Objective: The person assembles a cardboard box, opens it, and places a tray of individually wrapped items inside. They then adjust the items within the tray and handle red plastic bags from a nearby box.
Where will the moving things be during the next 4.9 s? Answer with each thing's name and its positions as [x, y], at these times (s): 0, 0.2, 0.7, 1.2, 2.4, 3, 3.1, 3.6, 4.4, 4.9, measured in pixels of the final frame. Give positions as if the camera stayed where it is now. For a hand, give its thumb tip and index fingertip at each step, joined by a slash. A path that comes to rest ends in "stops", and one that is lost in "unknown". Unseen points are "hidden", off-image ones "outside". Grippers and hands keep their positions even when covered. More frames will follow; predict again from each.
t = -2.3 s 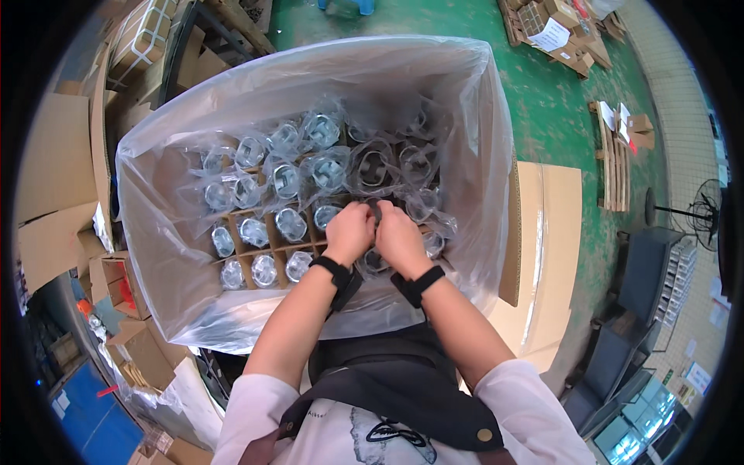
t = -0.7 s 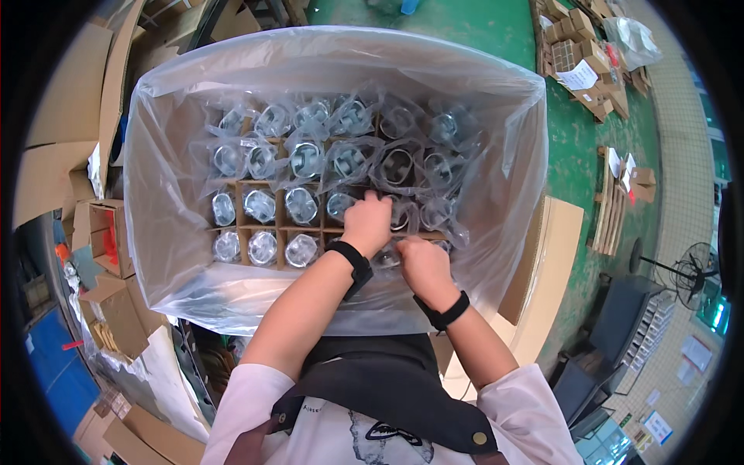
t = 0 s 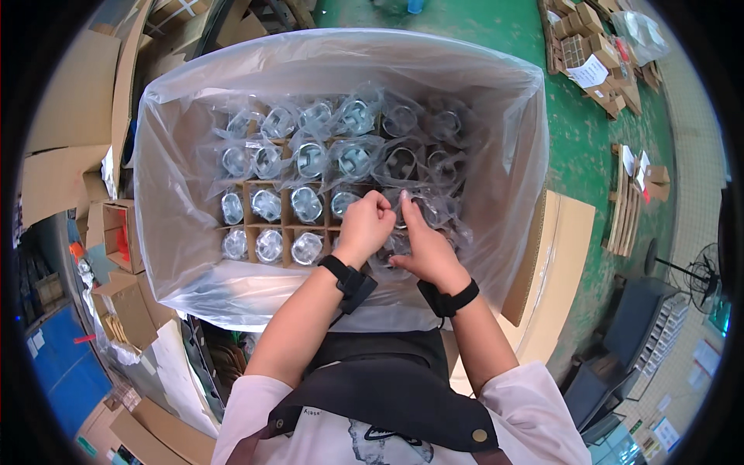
left hand: [390, 213]/[384, 205] [350, 209]/[348, 202] [340, 213]/[335, 213] [356, 223]/[353, 205] [314, 209]/[309, 208] [299, 215]/[301, 202] [300, 200]/[299, 198] [285, 187]/[284, 178] [246, 215]/[242, 215] [276, 224]/[273, 218]
right hand: [395, 260]/[407, 192] [405, 223]/[429, 173] [355, 214]/[360, 216] [373, 217]/[377, 211] [285, 248]/[289, 238] [312, 211]/[321, 213] [314, 199]/[319, 198] [312, 243]/[313, 237] [258, 224]/[266, 200] [268, 217]/[270, 210]

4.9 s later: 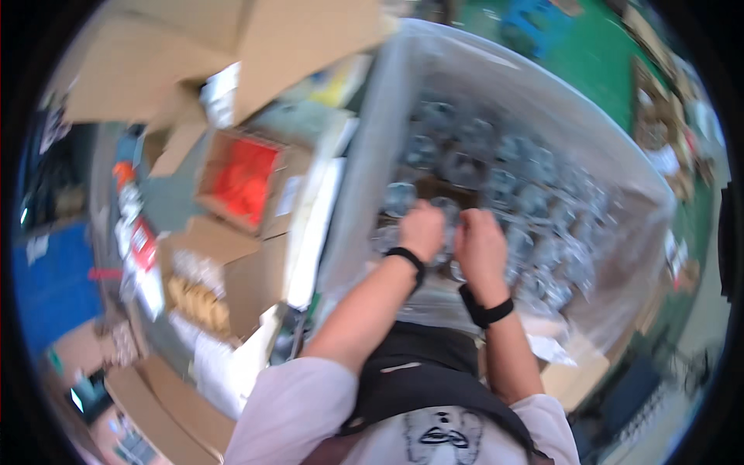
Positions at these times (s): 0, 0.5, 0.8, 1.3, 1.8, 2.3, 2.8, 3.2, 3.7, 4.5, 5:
clear bag holding a metal piston: [445, 216] [465, 207] [439, 211] hidden hidden hidden hidden hidden hidden [446, 207] [446, 207]
clear bag holding a metal piston: [400, 199] [400, 199] [402, 198] [409, 210] [412, 204] [411, 198] [402, 207] [415, 200] [407, 196] stops
left hand: [436, 230]/[432, 223] [443, 212]/[436, 202] [406, 218]/[402, 203] [403, 215]/[391, 195] [418, 216]/[406, 206] [406, 207]/[404, 211] [397, 212]/[395, 212] [399, 203]/[404, 213] [415, 219]/[398, 217] [472, 344]/[480, 342] [547, 334]/[545, 314]
right hand: [463, 228]/[467, 222] [487, 205]/[487, 205] [459, 200]/[453, 191] [411, 199]/[415, 198] [419, 208]/[422, 205] [424, 198]/[426, 196] [409, 202]/[413, 200] [436, 202]/[436, 197] [427, 179]/[433, 182] [528, 326]/[522, 318] [551, 292]/[551, 292]

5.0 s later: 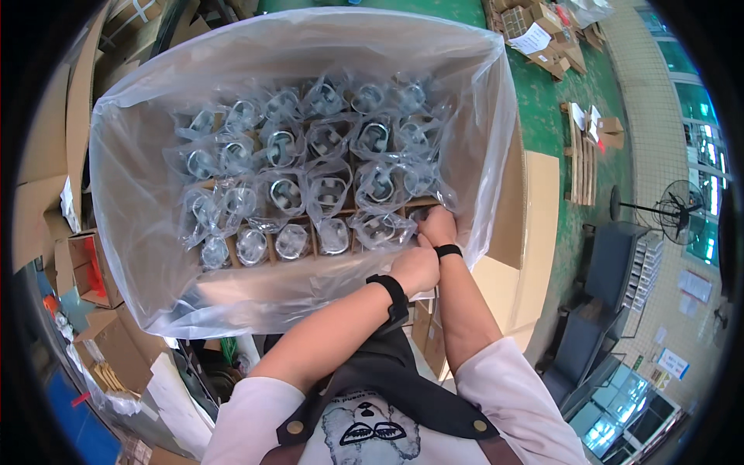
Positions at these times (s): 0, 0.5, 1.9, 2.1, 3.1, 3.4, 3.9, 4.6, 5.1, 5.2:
left hand: [431, 265]/[419, 244] [428, 239]/[412, 226] [416, 244]/[413, 245] [430, 275]/[428, 281] [338, 250]/[332, 234] [318, 244]/[315, 236] [320, 229]/[315, 232] [292, 251]/[289, 244] [271, 255]/[265, 258] [266, 251]/[258, 254]
right hand: [423, 217]/[426, 216] [438, 231]/[444, 235] [454, 234]/[453, 224] [449, 230]/[456, 215] [340, 255]/[349, 252] [343, 244]/[356, 240] [346, 244]/[342, 231] [359, 262]/[361, 254] [291, 265]/[294, 257] [292, 250]/[295, 247]

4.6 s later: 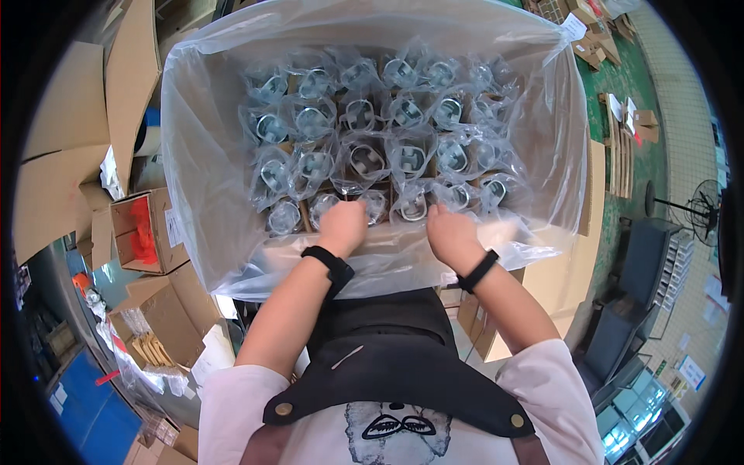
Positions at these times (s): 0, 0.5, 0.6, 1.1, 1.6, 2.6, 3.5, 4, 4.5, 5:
clear bag holding a metal piston: [372, 207] [360, 208] [356, 207] [367, 205] [368, 206] [368, 206] [368, 206] [368, 206] [368, 206] hidden
clear bag holding a metal piston: [323, 210] [323, 210] [323, 210] [323, 210] [327, 214] [309, 217] [290, 223] hidden hidden hidden
left hand: [365, 217]/[361, 211] [348, 219]/[339, 223] [342, 215]/[333, 218] [354, 226]/[339, 199] [317, 223]/[313, 222] [308, 235]/[294, 225] [285, 223]/[281, 220] [280, 225]/[265, 226] [280, 238]/[273, 231] [330, 341]/[319, 316]
right hand: [436, 228]/[438, 221] [368, 230]/[371, 222] [367, 215]/[370, 213] [376, 224]/[377, 216] [339, 252]/[338, 244] [325, 216]/[328, 214] [304, 216]/[302, 213] [287, 213]/[300, 215] [314, 231]/[304, 209] [366, 314]/[356, 300]

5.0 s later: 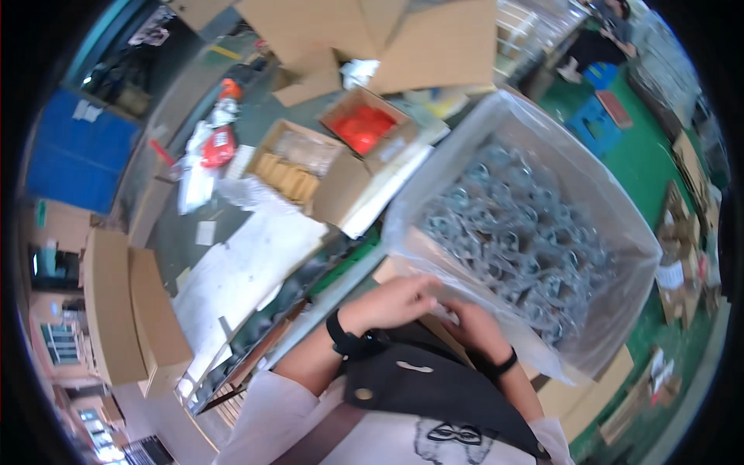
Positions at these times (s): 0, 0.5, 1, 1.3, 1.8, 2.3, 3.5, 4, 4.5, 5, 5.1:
cardboard box of brown wrapped parts: [296, 169] [296, 169] [324, 186] [308, 176] [269, 126] stops
small cardboard box of red bags: [364, 126] [364, 126] [364, 126] [364, 126] [375, 142] [316, 196] [331, 194] [316, 192] [312, 184] stops
bunch of small red plastic bags: hidden hidden hidden hidden hidden [317, 183] [321, 201] [326, 175] [297, 185] [271, 194] [269, 194]
left hand: [434, 304]/[439, 285] [261, 191]/[234, 184] [312, 203]/[332, 198] [293, 195]/[307, 188] [259, 153]/[281, 154] [294, 219]/[283, 204] [298, 208]/[287, 196] [287, 201]/[271, 190] [287, 174]/[299, 161] [259, 182]/[266, 167] [257, 183]/[266, 169]
right hand: [444, 322]/[445, 308] [366, 100]/[357, 103] [379, 180]/[373, 181] [360, 179]/[348, 185] [365, 191]/[371, 180] [327, 193]/[330, 180] [331, 229]/[336, 211] [326, 184]/[330, 178] [285, 188]/[297, 171] [339, 188]/[344, 184] [339, 180]/[344, 182]

